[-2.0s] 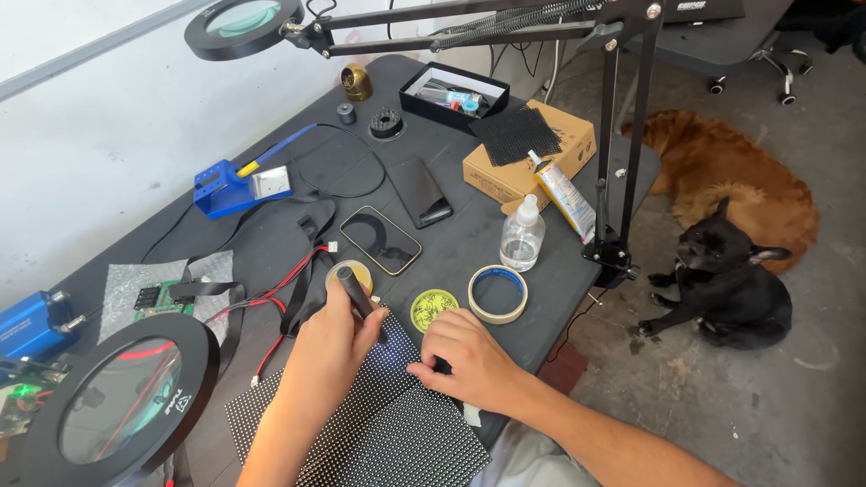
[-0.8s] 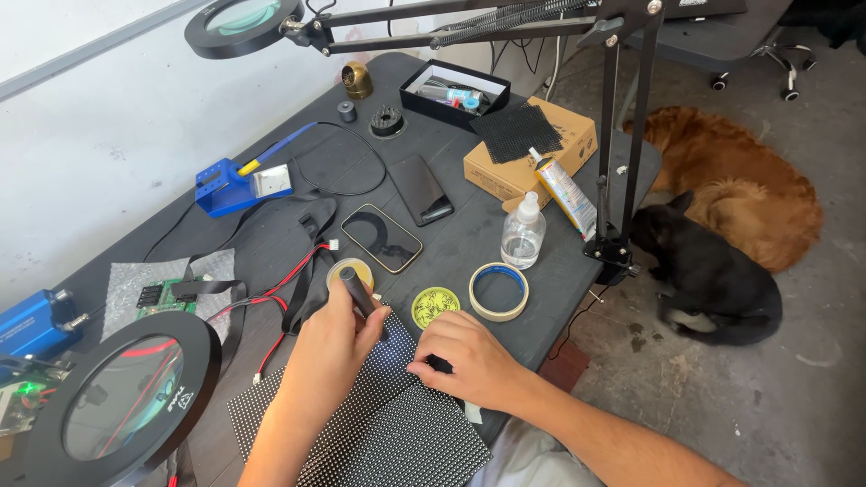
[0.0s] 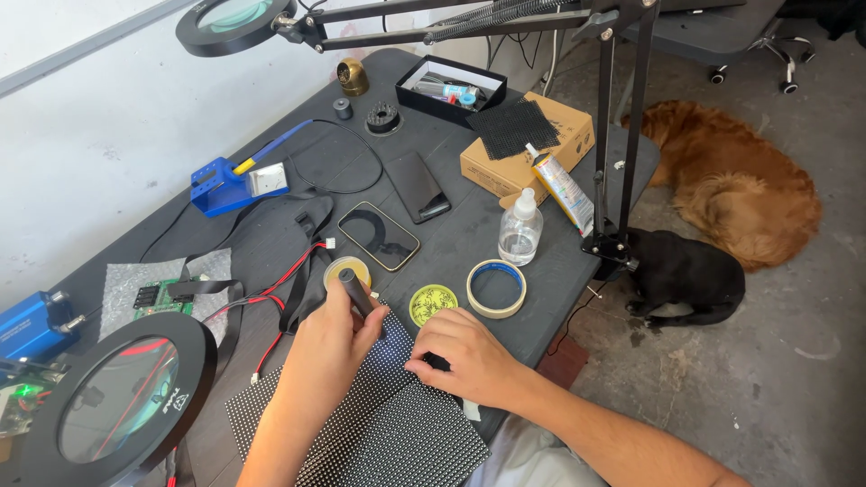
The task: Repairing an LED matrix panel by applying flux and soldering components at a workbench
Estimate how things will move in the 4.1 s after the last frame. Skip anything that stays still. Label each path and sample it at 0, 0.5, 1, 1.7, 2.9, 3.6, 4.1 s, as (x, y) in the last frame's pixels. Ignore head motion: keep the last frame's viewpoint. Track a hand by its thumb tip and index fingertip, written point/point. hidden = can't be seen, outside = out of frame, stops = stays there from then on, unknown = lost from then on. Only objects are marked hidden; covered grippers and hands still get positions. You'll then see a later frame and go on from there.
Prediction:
gray pen-shaped electric screwdriver: (363, 302) (368, 304) (433, 353) (465, 340) (471, 342) (521, 310) (518, 314)
left hand: (386, 314)/(353, 311) (394, 321)/(365, 314) (452, 362)/(444, 354) (394, 341)/(407, 336) (389, 346)/(394, 341) (407, 340)/(401, 333) (438, 320)/(438, 321)
right hand: (407, 364)/(419, 361) (405, 362)/(413, 350) (426, 360)/(421, 338) (423, 346)/(417, 332) (428, 341)/(425, 330) (490, 318)/(477, 331) (492, 319)/(477, 336)

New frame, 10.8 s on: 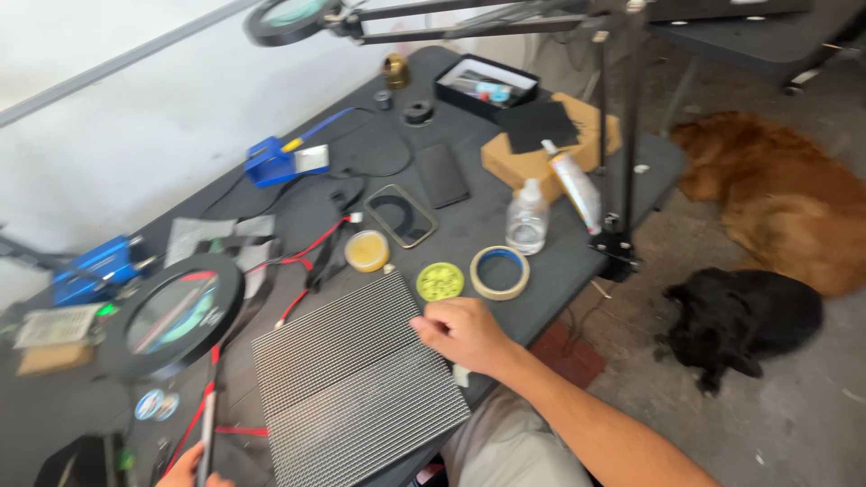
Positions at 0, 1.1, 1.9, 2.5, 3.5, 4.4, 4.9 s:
gray pen-shaped electric screwdriver: (207, 436) (197, 453) (200, 430) stops
left hand: (217, 475)/(208, 442) (218, 475)/(192, 465) (292, 421)/(284, 408) (366, 313)/(348, 284) (392, 313)/(364, 280) (391, 312)/(369, 279) (415, 357)/(394, 275)
right hand: (416, 321)/(450, 334) (414, 311)/(441, 331) (415, 302)/(436, 318) (418, 301)/(424, 315) (425, 299)/(439, 317) (427, 293)/(431, 310) (427, 293)/(431, 310)

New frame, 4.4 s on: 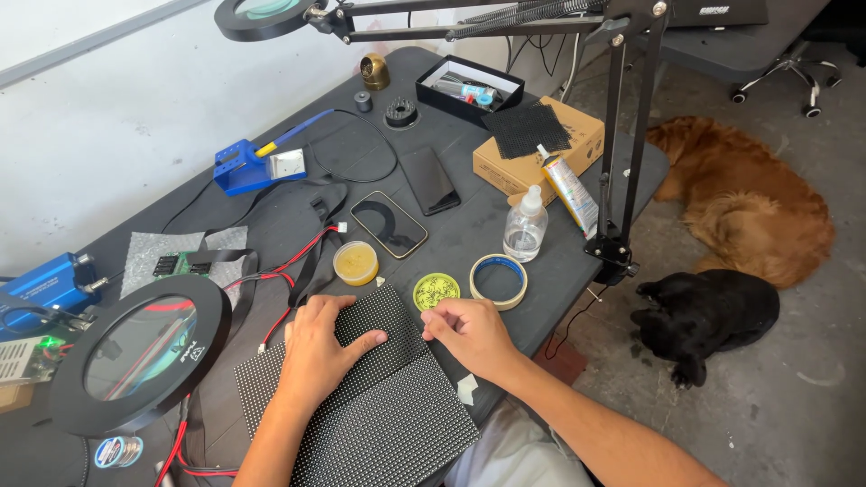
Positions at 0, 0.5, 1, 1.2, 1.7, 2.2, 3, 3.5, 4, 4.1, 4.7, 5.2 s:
left hand: (384, 337)/(356, 302) (414, 384)/(385, 297) (411, 368)/(386, 297) (409, 364)/(385, 297) (407, 362)/(384, 297) (406, 364)/(382, 294) (415, 380)/(382, 291) (412, 373)/(384, 296) (412, 371)/(381, 293) (412, 370)/(381, 293) (420, 377)/(389, 293) (436, 390)/(411, 299)
right hand: (425, 315)/(429, 333) (425, 315)/(429, 333) (425, 315)/(428, 332) (424, 316)/(427, 331) (419, 324)/(423, 330) (411, 335)/(411, 331) (412, 334)/(412, 334) (413, 337)/(413, 335) (414, 336)/(413, 332) (414, 337)/(413, 329) (416, 337)/(408, 300) (421, 336)/(410, 320)

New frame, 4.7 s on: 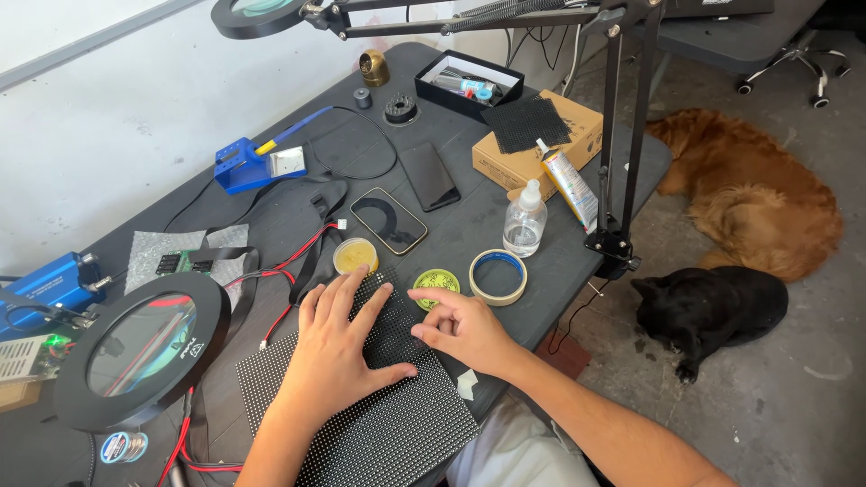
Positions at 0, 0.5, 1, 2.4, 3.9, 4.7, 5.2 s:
black perforated LED panel mask: (380, 326) (389, 328) (428, 350) (433, 361) (393, 401) (407, 389) (418, 361)
left hand: (420, 371)/(388, 288) (436, 384)/(409, 293) (472, 409)/(451, 308) (477, 434)/(462, 314) (456, 435)/(461, 362) (482, 483)/(450, 339) (445, 403)/(396, 288)
right hand: (416, 331)/(408, 295) (421, 331)/(410, 315) (485, 284)/(407, 304) (492, 331)/(403, 349) unknown

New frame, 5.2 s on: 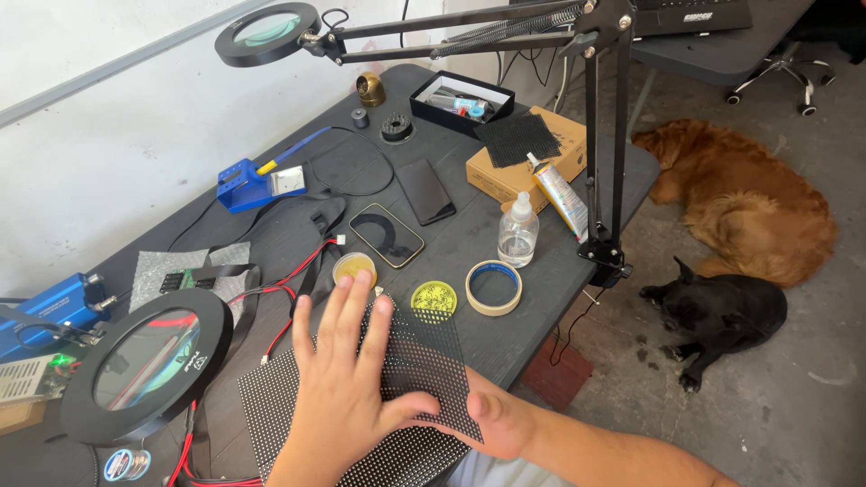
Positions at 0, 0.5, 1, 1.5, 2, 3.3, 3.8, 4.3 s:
black perforated LED panel mask: (413, 372) (407, 356) (389, 335) (404, 300) (381, 288) (520, 136) (502, 155) (502, 155)
left hand: (438, 412)/(389, 300) (363, 345)/(359, 314) (351, 336)/(344, 322) (381, 361)/(378, 354) (356, 341)/(343, 347) (376, 370)/(370, 381) (344, 369)/(336, 364) (230, 456)/(224, 396)
right hand: (471, 400)/(386, 351) (460, 379)/(377, 365) (426, 350)/(399, 342) (439, 315)/(425, 313) (434, 318)/(428, 320) (558, 133)/(558, 144) (598, 136)/(606, 149) (673, 288)/(659, 305)

